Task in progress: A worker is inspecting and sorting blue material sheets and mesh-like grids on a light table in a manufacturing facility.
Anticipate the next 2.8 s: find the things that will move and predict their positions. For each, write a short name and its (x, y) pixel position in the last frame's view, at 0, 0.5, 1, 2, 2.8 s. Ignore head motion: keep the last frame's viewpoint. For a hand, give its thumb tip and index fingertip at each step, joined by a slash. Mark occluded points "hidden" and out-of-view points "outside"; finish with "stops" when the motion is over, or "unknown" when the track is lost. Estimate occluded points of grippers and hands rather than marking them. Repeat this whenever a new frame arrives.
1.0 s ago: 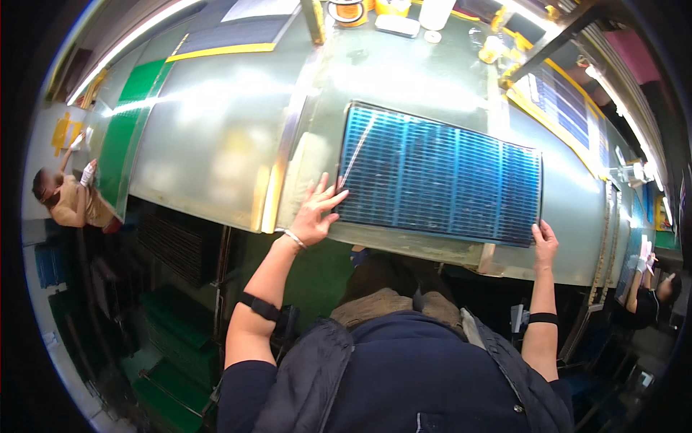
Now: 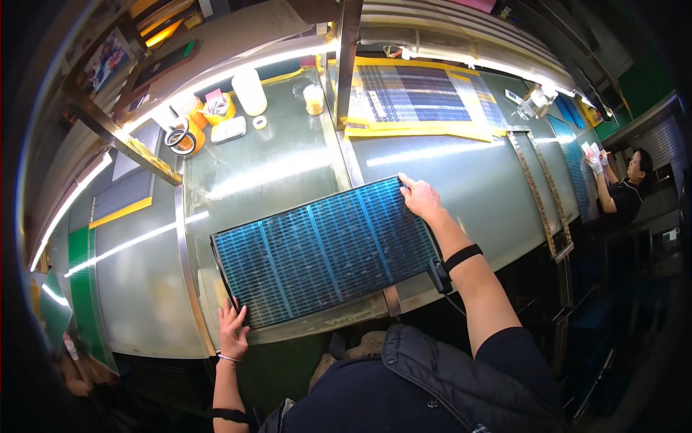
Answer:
left hand: (247, 331)/(246, 307) (250, 331)/(247, 307) (269, 299)/(249, 280) (233, 248)/(222, 236) (244, 249)/(220, 231)
right hand: (404, 188)/(401, 175) (404, 189)/(404, 175) (400, 191)/(406, 173) (429, 262)/(440, 225) (379, 214)/(385, 189)

